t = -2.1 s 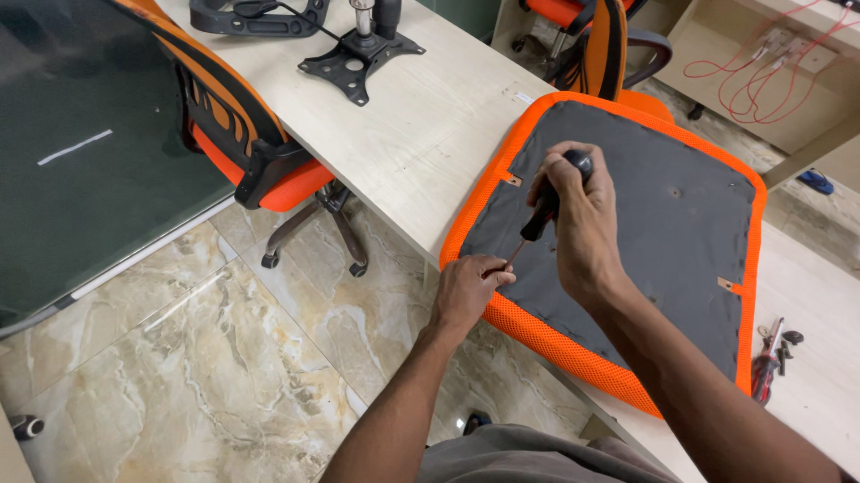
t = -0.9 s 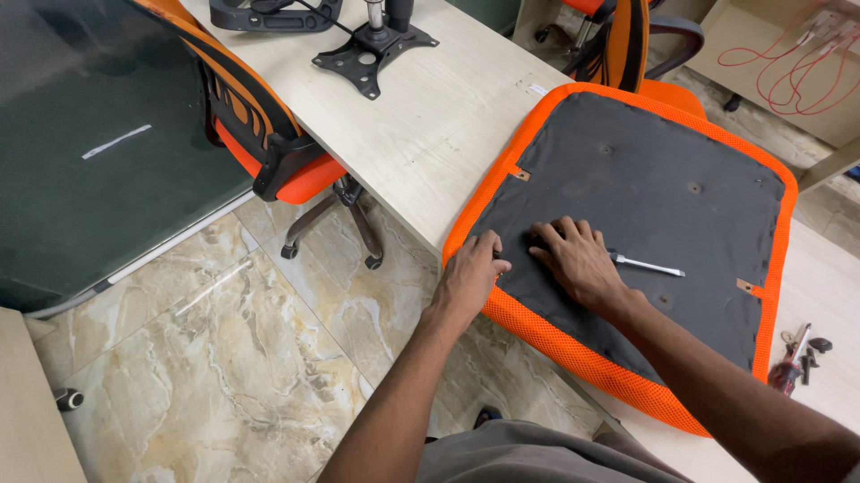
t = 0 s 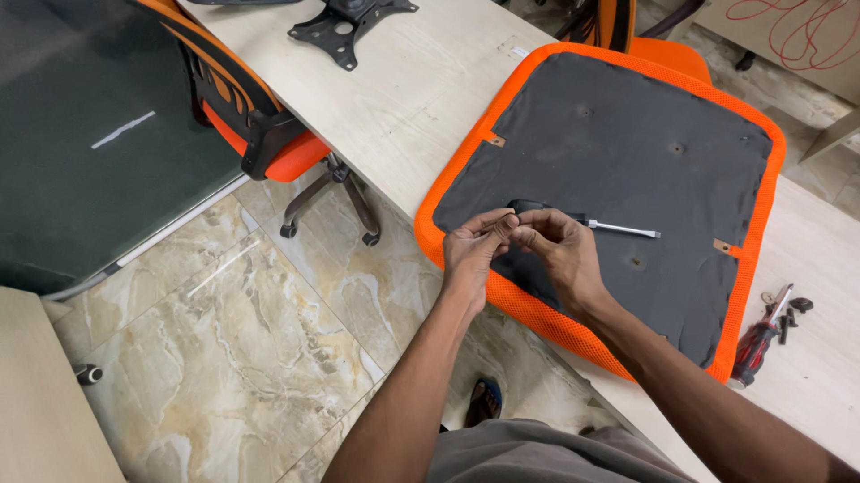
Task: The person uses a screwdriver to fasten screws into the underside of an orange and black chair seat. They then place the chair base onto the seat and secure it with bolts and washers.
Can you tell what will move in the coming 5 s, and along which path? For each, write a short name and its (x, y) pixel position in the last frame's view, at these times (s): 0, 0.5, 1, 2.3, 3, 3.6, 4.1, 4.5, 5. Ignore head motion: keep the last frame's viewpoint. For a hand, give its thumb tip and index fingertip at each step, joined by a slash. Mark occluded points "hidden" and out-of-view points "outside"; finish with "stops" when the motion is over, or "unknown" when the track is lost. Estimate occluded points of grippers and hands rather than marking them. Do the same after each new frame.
orange and black chair seat: (607, 201) (607, 201) (607, 201) (607, 201) (607, 201) (638, 219) (542, 159) (533, 144) (555, 118)
black-handled flat screwdriver: (582, 220) (582, 220) (582, 220) (598, 225) (855, 364) outside stops
wheeled chair base with mounting plate: (349, 13) (349, 13) (349, 13) (349, 13) (349, 13) (349, 13) (349, 13) (349, 13) outside
small black plastic fitting: (511, 231) (504, 236) (652, 257) (844, 341) stops
left hand: (513, 219)/(511, 215) (498, 231)/(505, 227) (604, 278)/(597, 262) (624, 306)/(594, 264) (657, 302)/(626, 256) (547, 263)/(508, 230) (436, 219)/(376, 202) (368, 142)/(356, 156) outside
right hand: (515, 231)/(516, 222) (508, 234)/(506, 233) (662, 253)/(657, 250) (627, 240)/(630, 243) (840, 403)/(859, 394) (750, 308)/(752, 307) (663, 220)/(656, 218) (619, 166)/(636, 145) (424, 74)/(426, 50)

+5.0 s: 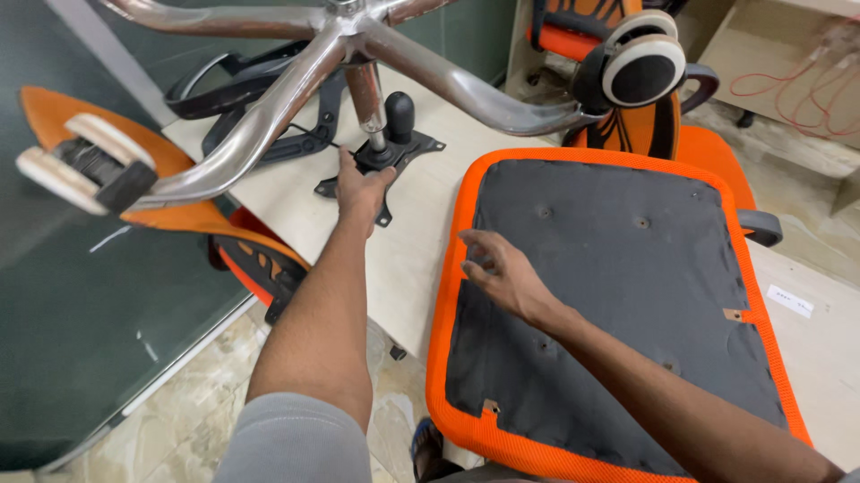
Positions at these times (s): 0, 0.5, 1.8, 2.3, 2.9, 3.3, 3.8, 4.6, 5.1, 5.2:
wheeled chair base with mounting plate: (367, 101) (388, 89) (483, 35) (644, 89) (742, 114) (739, 136) (732, 214) (694, 194) (684, 190) (683, 185)
left hand: (398, 170)/(343, 142) (416, 112)/(377, 94) (518, 29)/(475, 7) (692, 88)/(626, 64) (796, 106)/(749, 73) (792, 134)/(741, 96) (660, 231)/(659, 228) (582, 323)/(566, 283) (573, 310)/(561, 283) (574, 311)/(560, 284)
right hand: (469, 265)/(466, 234) (445, 210)/(450, 193) (457, 125)/(475, 109) (597, 168)/(600, 185) (639, 163)/(643, 169) (653, 165)/(656, 168) (670, 204)/(689, 200) (644, 194)/(660, 203) (631, 196)/(646, 199) (627, 193)/(640, 195)

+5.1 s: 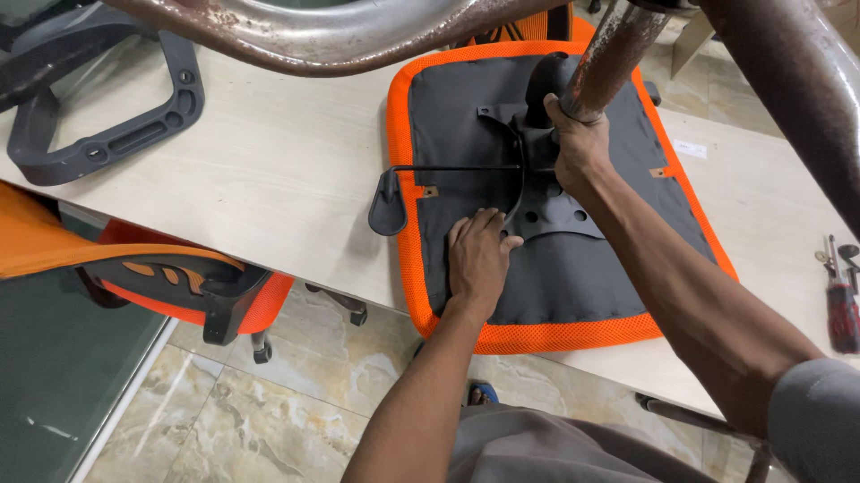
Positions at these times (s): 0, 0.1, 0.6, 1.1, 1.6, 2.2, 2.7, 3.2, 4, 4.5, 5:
wheeled chair base with mounting plate: (598, 81) (598, 75) (597, 75) (599, 71) (612, 76) (630, 118) (617, 130) (615, 124) (618, 126) (606, 130) (609, 126)
left hand: (521, 239)/(501, 214) (522, 239)/(500, 215) (511, 225)/(508, 217) (508, 221)/(509, 218) (506, 223)/(510, 217) (549, 228)/(534, 227) (552, 230)/(542, 232) (552, 228)/(539, 230) (551, 234)/(537, 232) (534, 240)/(525, 238) (537, 235)/(525, 238)
right hand: (548, 100)/(562, 100) (544, 97)/(555, 97) (544, 103)/(557, 97) (543, 104)/(558, 100) (570, 127)/(575, 125) (644, 232)/(648, 229) (650, 226)/(646, 223) (649, 221)/(644, 219) (651, 227)/(654, 228) (646, 232)/(645, 232) (646, 233)/(643, 234)

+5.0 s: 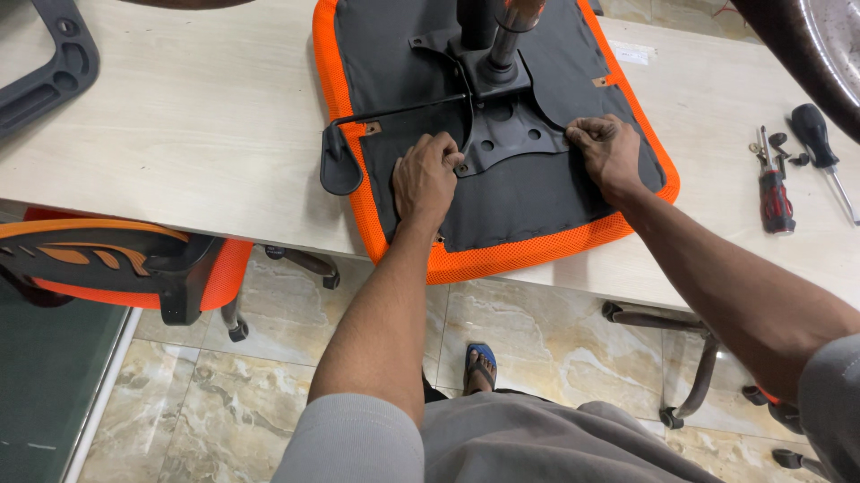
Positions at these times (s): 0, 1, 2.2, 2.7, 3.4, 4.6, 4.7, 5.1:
red and black screwdriver: (773, 186) (773, 186) (773, 186) (773, 186) (773, 186) (791, 160) (789, 159) (744, 179)
wheeled chair base with mounting plate: (513, 21) (513, 12) (501, 1) outside outside (653, 38) stops
left hand: (461, 152)/(451, 157) (459, 151)/(452, 155) (457, 146)/(450, 149) (457, 140)/(451, 144) (446, 181)/(442, 164) (688, 252)/(690, 232) (737, 236)/(736, 219) (798, 231)/(788, 194)
right hand: (567, 133)/(565, 135) (571, 129)/(570, 129) (526, 147)/(517, 124) (480, 178)/(469, 158) (472, 176)/(464, 155) (774, 186)/(824, 160) (777, 193)/(810, 166) (778, 196)/(765, 179)

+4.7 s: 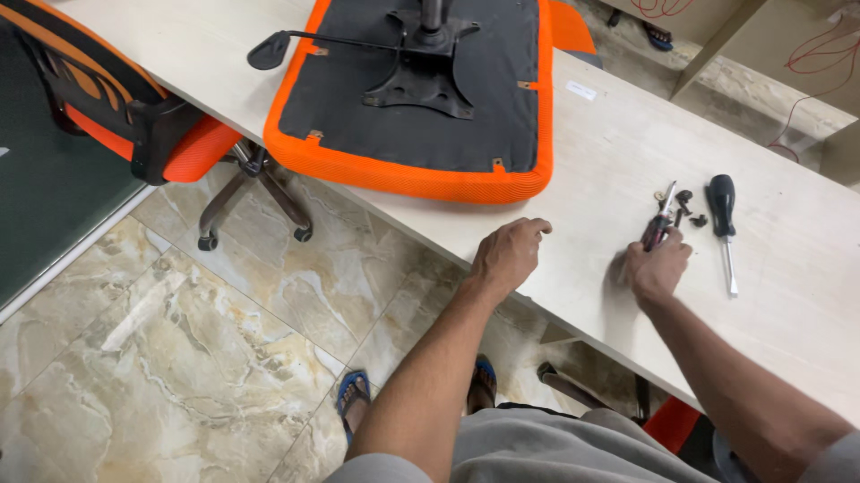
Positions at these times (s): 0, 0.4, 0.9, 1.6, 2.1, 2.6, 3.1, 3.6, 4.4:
red and black screwdriver: (660, 224) (601, 218) (583, 212) (585, 207) (581, 215) (559, 215) stops
black bolt: hidden (654, 208) (640, 212) (625, 211) (609, 206) (616, 195) (420, 204) (206, 170) hidden
left hand: (534, 238)/(543, 227) (604, 261)/(609, 229) (599, 262)/(600, 234) (606, 240)/(602, 213) (583, 236)/(579, 215) (564, 208)/(558, 199) (422, 208)/(425, 203) (247, 161)/(247, 155) (256, 72)/(263, 62)
right hand: (634, 247)/(672, 233) (614, 237)/(615, 224) (636, 220)/(646, 215) (634, 221)/(638, 221) (606, 207)/(600, 203) (609, 184)/(606, 181) (448, 199)/(436, 203) (326, 141)/(323, 145) (305, 97)/(320, 94)

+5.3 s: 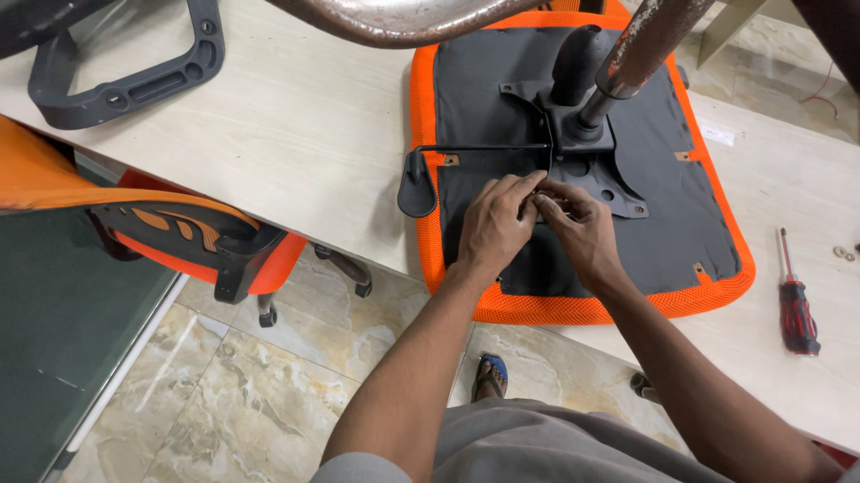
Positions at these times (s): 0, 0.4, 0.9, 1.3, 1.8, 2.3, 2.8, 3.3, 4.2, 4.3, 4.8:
black bolt: hidden (550, 187) (530, 194) (521, 194) (519, 193) (520, 191) (521, 191) (523, 193) (521, 192) (523, 193) (518, 187)
left hand: (531, 202)/(539, 170) (522, 193)/(519, 167) (522, 205)/(522, 194) (521, 205)/(521, 194) (531, 201)/(523, 188) stops
right hand: (543, 198)/(539, 184) (559, 184)/(554, 176) (547, 189)/(545, 183) (528, 193)/(531, 185) (526, 183)/(548, 196) (528, 186)/(546, 187) (529, 189)/(547, 190) (535, 191)/(538, 190) (529, 190)/(538, 187) (529, 191)/(545, 191) (533, 186)/(531, 181)

